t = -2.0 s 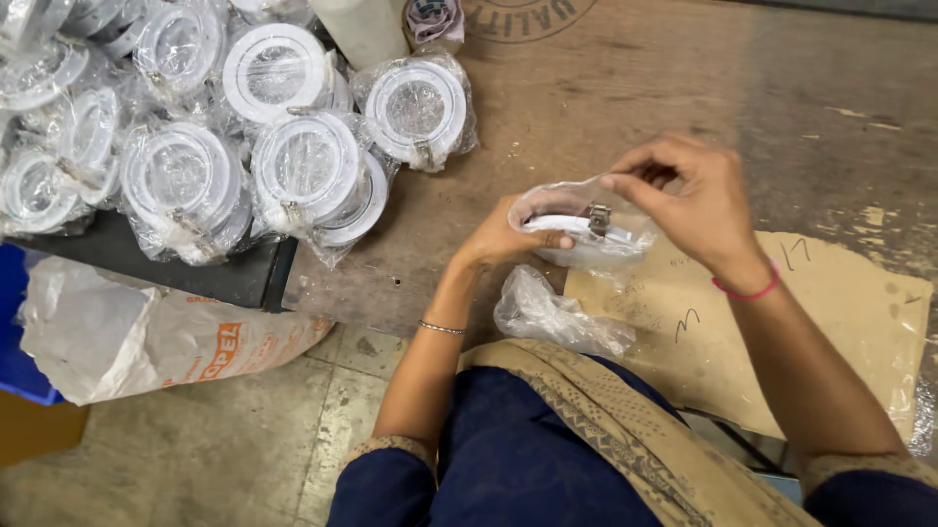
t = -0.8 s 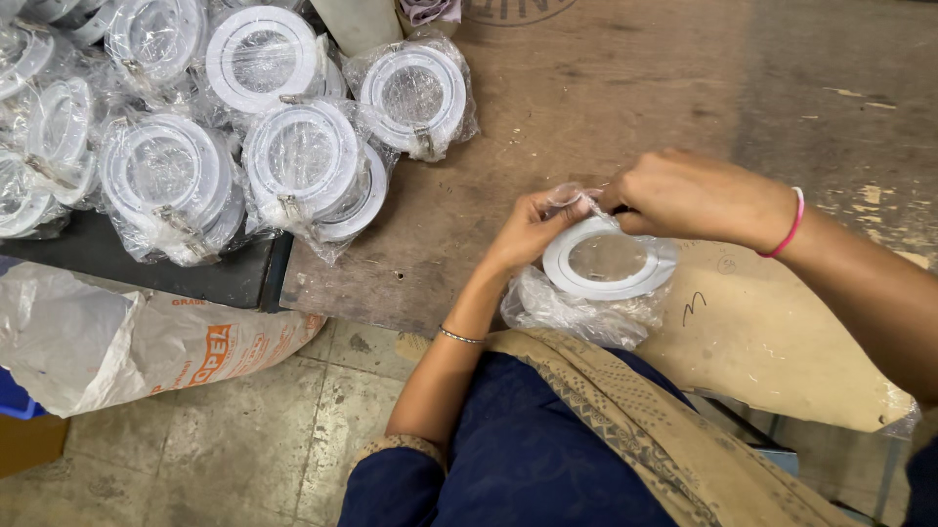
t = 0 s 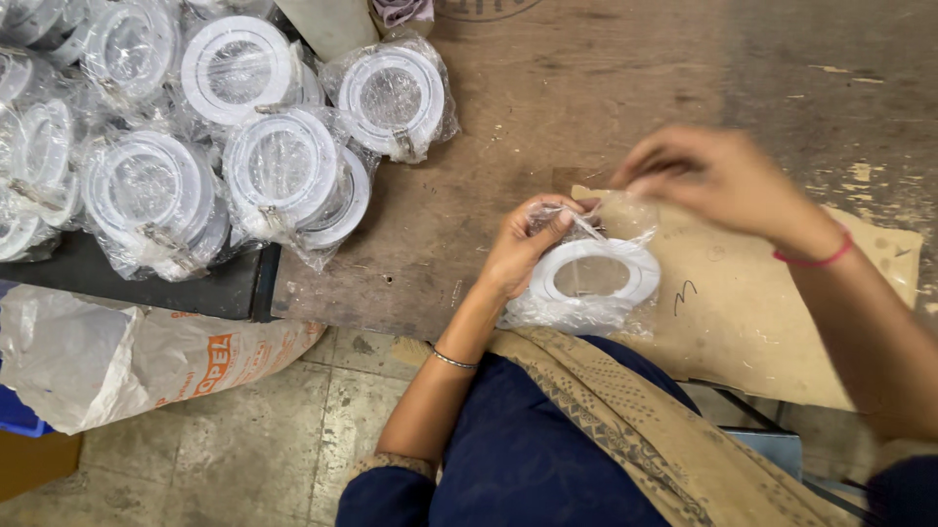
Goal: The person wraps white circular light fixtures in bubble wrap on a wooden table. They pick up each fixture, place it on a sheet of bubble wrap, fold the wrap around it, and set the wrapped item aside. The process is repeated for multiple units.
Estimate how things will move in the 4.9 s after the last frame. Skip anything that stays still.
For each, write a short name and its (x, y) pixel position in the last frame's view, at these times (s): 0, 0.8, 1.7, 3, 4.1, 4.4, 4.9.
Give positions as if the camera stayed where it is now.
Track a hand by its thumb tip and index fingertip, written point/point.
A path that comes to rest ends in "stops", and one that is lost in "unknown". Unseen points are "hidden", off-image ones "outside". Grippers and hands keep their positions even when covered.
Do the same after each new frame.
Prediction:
white ring fixture in clear plastic wrap: (594, 277) (607, 279) (610, 273) (601, 307) (616, 313) stops
left hand: (566, 217)/(576, 210) (602, 259)/(588, 195) (592, 269)/(600, 225) (594, 295)/(586, 272) (606, 301)/(610, 272) (604, 291)/(607, 277) (604, 281)/(605, 271)
right hand: (635, 202)/(622, 180) (627, 263)/(614, 214) (708, 175)/(703, 164) (618, 306)/(610, 274) (621, 294)/(627, 279) (640, 288)/(640, 272) (628, 292)/(626, 260)

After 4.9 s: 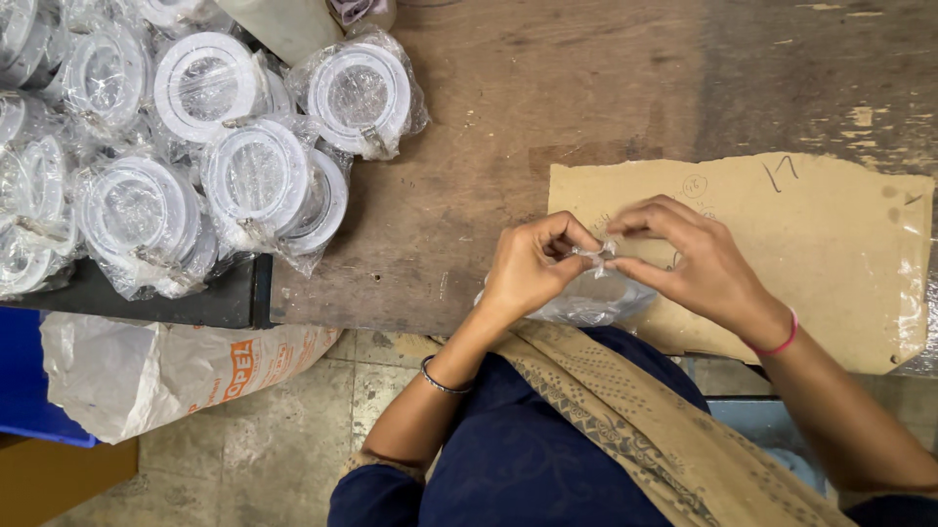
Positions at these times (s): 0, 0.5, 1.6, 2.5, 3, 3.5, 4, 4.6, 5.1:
white ring fixture in clear plastic wrap: (601, 293) (593, 285) (619, 240) (332, 132) (196, 80) (192, 91) (188, 103) hidden hidden
empty clear plastic bag: (554, 313) (554, 313) (554, 313) (554, 313) (554, 313) (554, 313) (554, 313) (506, 285) (392, 325)
left hand: (590, 258)/(590, 247) (585, 270)/(587, 256) (611, 214)/(607, 178) unknown
right hand: (614, 267)/(609, 234) (606, 254)/(595, 233) (642, 211)/(632, 183) (663, 308)/(674, 296) (632, 255)/(647, 216) (640, 264)/(646, 238) (621, 297)/(619, 255) (577, 200)/(577, 208) (486, 141)/(489, 159)

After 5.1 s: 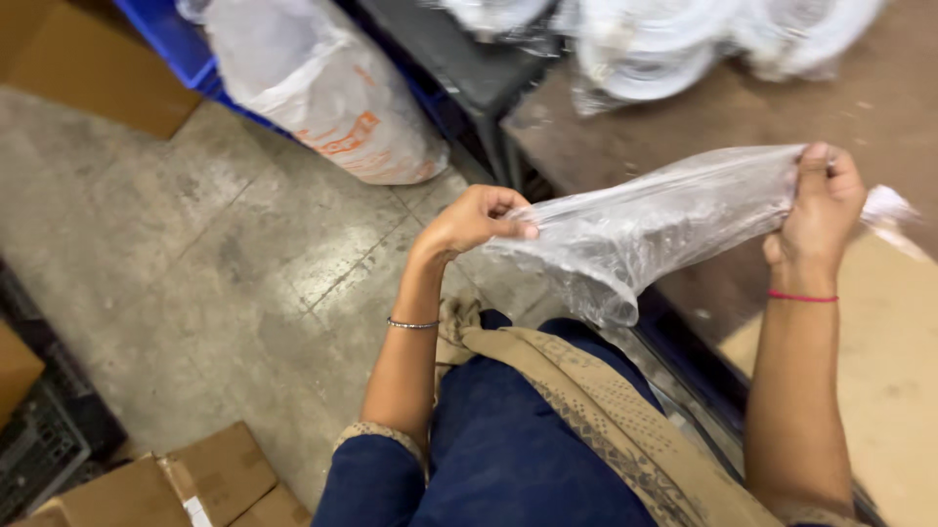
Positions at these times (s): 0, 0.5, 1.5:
empty clear plastic bag: (645, 227) (376, 223) (107, 184)
left hand: (533, 233)/(534, 222) (309, 265)/(295, 228) (41, 219)/(49, 210)
right hand: (822, 143)/(802, 161) (523, 140)/(524, 144) (234, 119)/(241, 123)

